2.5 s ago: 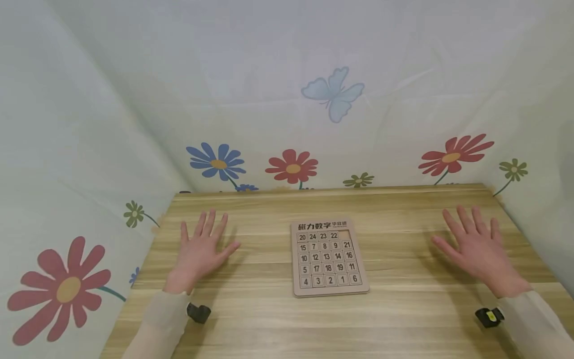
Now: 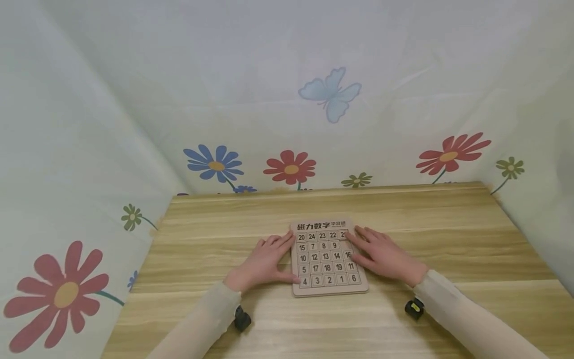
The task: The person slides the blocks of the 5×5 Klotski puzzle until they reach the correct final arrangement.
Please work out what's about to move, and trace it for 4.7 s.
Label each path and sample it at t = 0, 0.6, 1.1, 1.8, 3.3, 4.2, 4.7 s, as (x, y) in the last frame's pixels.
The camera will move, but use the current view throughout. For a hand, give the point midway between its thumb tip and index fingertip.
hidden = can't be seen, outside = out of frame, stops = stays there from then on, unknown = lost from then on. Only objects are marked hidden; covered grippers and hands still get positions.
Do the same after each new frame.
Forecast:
wooden tile 16: (349, 255) (347, 245) stops
wooden tile 11: (351, 266) (351, 266) (350, 263) (349, 253) stops
wooden tile 4: (305, 281) (305, 281) (305, 281) (305, 281) (305, 281) (305, 281) (317, 278)
right hand: (342, 243) (343, 251) (345, 266) (351, 278) (329, 287) (317, 287) (319, 285)

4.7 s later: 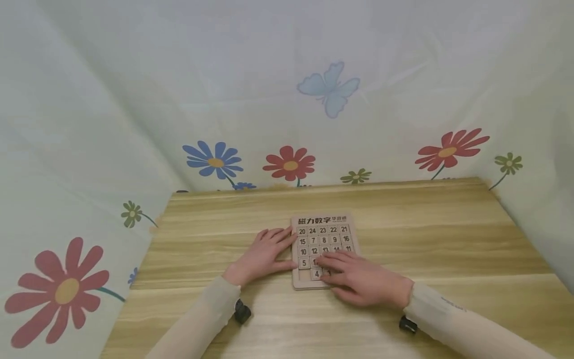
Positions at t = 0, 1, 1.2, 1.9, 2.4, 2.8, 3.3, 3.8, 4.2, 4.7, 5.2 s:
wooden tile 10: (303, 251) (303, 255) (304, 263) stops
wooden tile 15: (302, 241) (302, 241) (302, 241) (302, 249) stops
right hand: (318, 281) (300, 263) (301, 270) (295, 257) (298, 241) (300, 249) (309, 239) (308, 238) (316, 240) (324, 237) (324, 237)

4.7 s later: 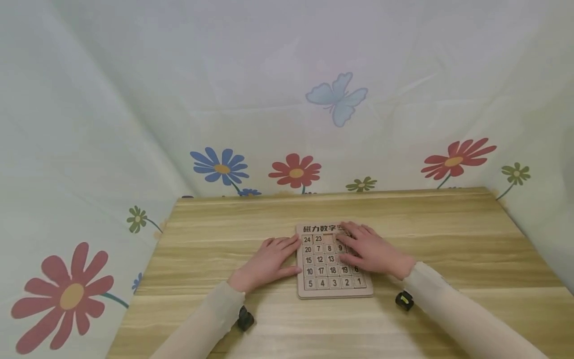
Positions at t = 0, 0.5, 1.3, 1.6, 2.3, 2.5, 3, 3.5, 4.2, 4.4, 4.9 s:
wooden tile 6: hidden hidden (357, 270) (357, 270) (357, 270) (357, 270) (355, 260) stops
wooden tile 1: (359, 282) (359, 282) (359, 282) (359, 282) (359, 282) (359, 282) (359, 282) (359, 282) (357, 269) (357, 269) hidden
wooden tile 2: (347, 282) (347, 282) (347, 282) (347, 282) (347, 282) (347, 282) (347, 282) (347, 282) (358, 282) stops
wooden tile 3: (335, 283) (335, 283) (335, 283) (335, 283) (335, 283) (335, 283) (335, 283) (335, 283) (335, 283) (335, 283) (347, 283)
right hand: (330, 244) (329, 244) (345, 252) (346, 248) (350, 258) (349, 258) (354, 269) (358, 292) (354, 289) (355, 287) (346, 291)

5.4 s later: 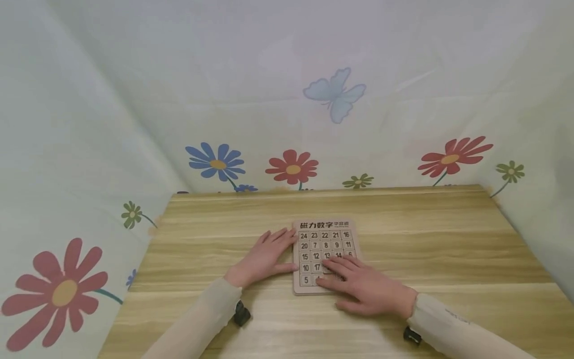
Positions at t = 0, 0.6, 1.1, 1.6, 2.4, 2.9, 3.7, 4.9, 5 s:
wooden tile 4: (319, 280) (326, 279) (332, 278) stops
wooden tile 5: (306, 280) (306, 280) (322, 278) stops
right hand: (321, 288) (318, 286) (322, 287) (306, 277) (306, 269) (304, 254) (303, 243) (309, 243) (311, 240)

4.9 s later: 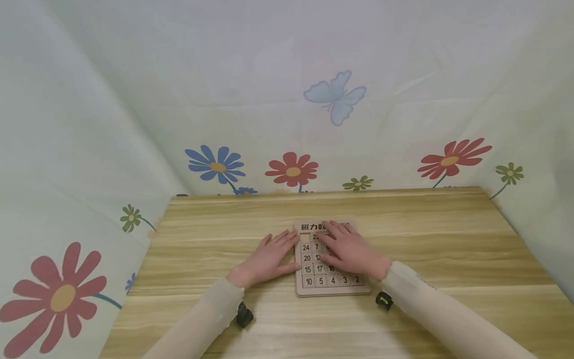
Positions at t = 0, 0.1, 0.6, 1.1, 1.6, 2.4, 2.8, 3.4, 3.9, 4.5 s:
right hand: (310, 245) (312, 242) (307, 243) (318, 243) (323, 243) (330, 243) (340, 243) (342, 250) (341, 247) (351, 266)

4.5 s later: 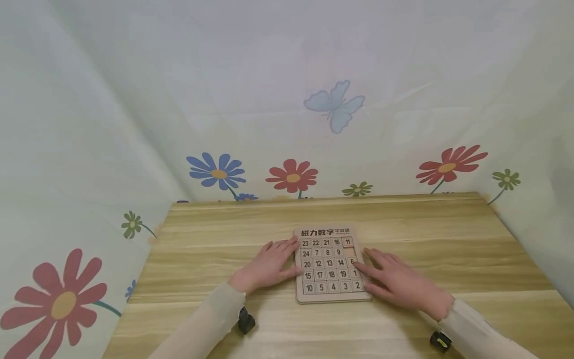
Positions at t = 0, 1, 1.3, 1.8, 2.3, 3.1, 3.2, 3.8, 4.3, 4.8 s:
wooden tile 1: (355, 273) (354, 273) (354, 270) (352, 263) stops
right hand: (351, 271) (352, 280) (351, 276) (349, 272) (356, 287) (343, 291) (345, 292) (341, 291) (335, 292) (335, 294)

